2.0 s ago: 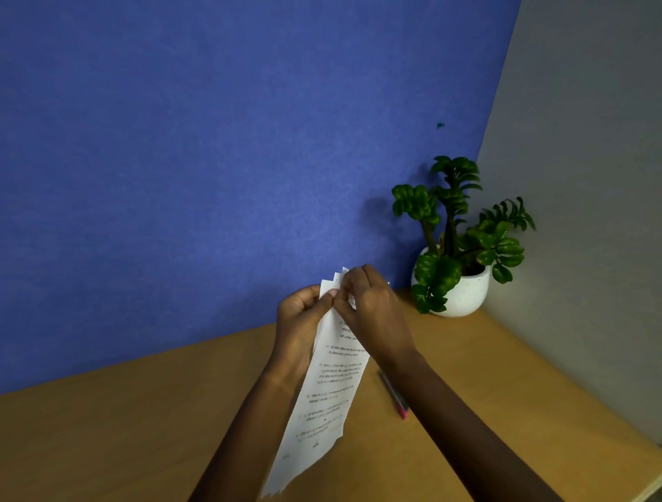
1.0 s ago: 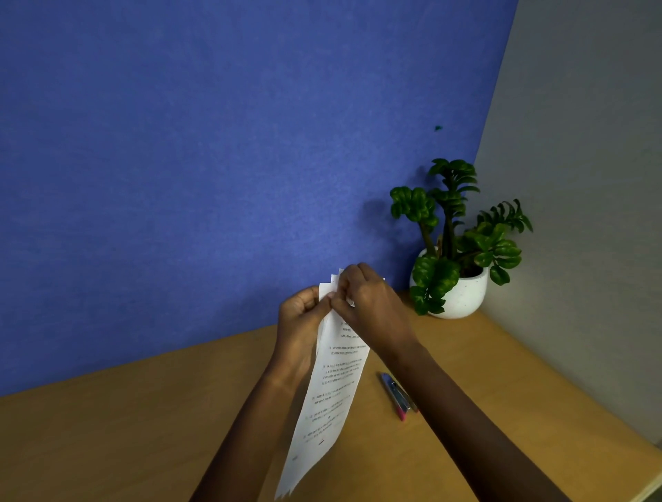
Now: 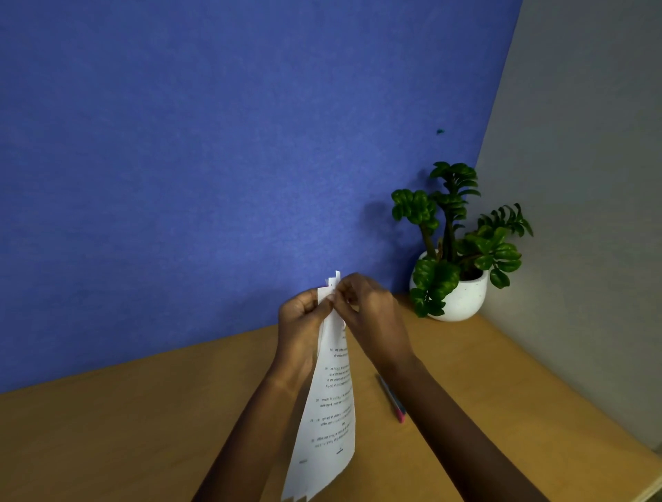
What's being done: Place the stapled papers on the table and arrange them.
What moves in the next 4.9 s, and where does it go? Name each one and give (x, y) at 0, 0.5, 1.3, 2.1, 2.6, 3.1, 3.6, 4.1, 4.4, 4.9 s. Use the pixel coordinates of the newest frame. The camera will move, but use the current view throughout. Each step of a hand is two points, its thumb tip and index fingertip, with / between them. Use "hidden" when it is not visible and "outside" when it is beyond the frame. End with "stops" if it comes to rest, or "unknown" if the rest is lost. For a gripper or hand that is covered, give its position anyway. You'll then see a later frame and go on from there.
stack of printed papers: (328, 393) (329, 368) (311, 395) (314, 404) (314, 398) (314, 398) (309, 406) (319, 414) (320, 408) (326, 351)
left hand: (335, 295)/(344, 293) (333, 294)/(332, 282) (277, 349)/(274, 344) (308, 399)/(294, 371) (308, 401)/(291, 371) (306, 398)/(292, 372) (286, 403)/(260, 385) (291, 416)/(261, 416) (282, 417)/(255, 417) (285, 350)/(289, 341)
right hand: (333, 288)/(338, 288) (332, 284)/(338, 281) (346, 405)/(347, 403) (350, 371)/(350, 374) (339, 286)/(342, 289) (344, 299)/(348, 304) (342, 398)/(360, 371) (349, 414)/(364, 406) (369, 413)/(366, 404) (373, 375)/(371, 358)

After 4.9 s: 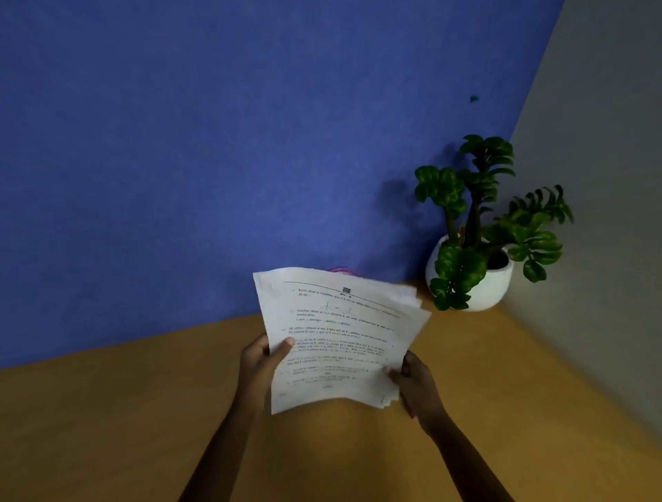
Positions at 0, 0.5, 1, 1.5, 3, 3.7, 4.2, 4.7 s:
stack of printed papers: (336, 342) (337, 350) (340, 356) (335, 355) (321, 356) (319, 359) (328, 363) (339, 370)
pink and blue stapler: (407, 406) (407, 406) (407, 406) (407, 406) (407, 406) (406, 385) (392, 326) (370, 301)
left hand: (292, 341)/(296, 332) (300, 313)/(304, 307) (299, 319)/(305, 316) (297, 313)/(303, 313) (281, 327)/(289, 328) (279, 327)/(287, 325) (290, 330)/(299, 328) (305, 329)/(314, 327)
right hand: (386, 369)/(384, 352) (386, 332)/(380, 320) (388, 327)/(389, 312) (393, 322)/(384, 313) (399, 355)/(396, 340) (397, 381)/(398, 387) (400, 309)/(382, 312) (372, 297)/(355, 288)

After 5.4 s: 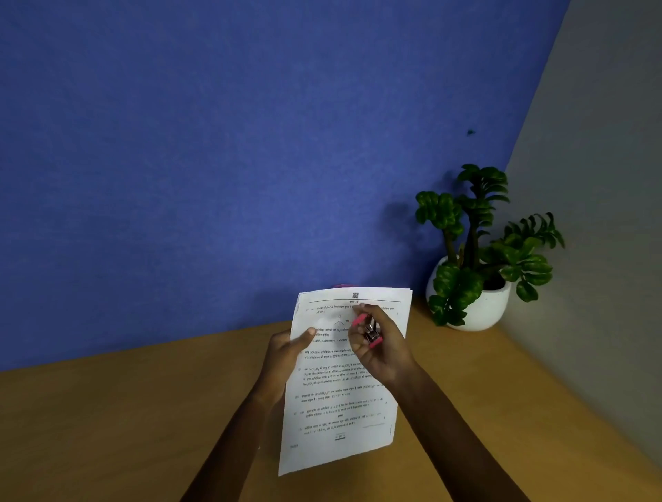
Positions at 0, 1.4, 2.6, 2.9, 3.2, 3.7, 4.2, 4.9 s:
stack of printed papers: (343, 375) (345, 379) (335, 371) (333, 375) (324, 370) (321, 373) (318, 363) (309, 361)
pink and blue stapler: (368, 329) (339, 289) (338, 284) (339, 285) (377, 289) (391, 381) (393, 397) (397, 402)
left hand: (314, 331)/(323, 331) (326, 332)/(335, 330) (333, 304)/(330, 300) (335, 311)/(325, 285) (305, 311)/(307, 304) (285, 306)/(292, 311) (289, 304)/(298, 307) (259, 288)/(267, 287)
right hand: (354, 308)/(355, 310) (331, 291)/(330, 280) (333, 288)/(333, 286) (334, 288)/(333, 281) (366, 291)/(371, 284) (386, 389)/(394, 380) (394, 399)/(400, 395) (367, 392)/(359, 393)

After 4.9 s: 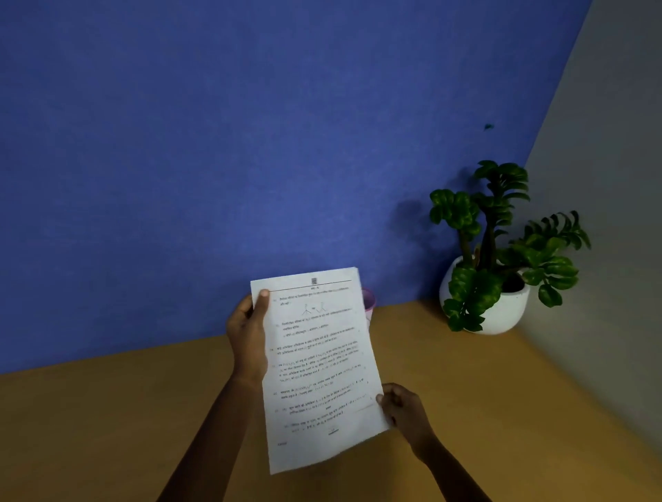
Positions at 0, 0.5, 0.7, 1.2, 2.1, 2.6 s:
stack of printed papers: (319, 367) (300, 362) (294, 376) stops
pink and blue stapler: (410, 409) (413, 413) (413, 413) (413, 413) (405, 404) (346, 371)
left hand: (267, 292)/(275, 291) (245, 384)/(239, 371) (239, 410)/(244, 400) (238, 416)/(244, 402) (267, 407)/(250, 387) (278, 398)/(263, 371)
right hand: (379, 399)/(371, 400) (363, 391)/(355, 386) (354, 393)/(352, 387) (348, 392)/(349, 381) (402, 413)/(412, 397) (348, 376)/(353, 361)

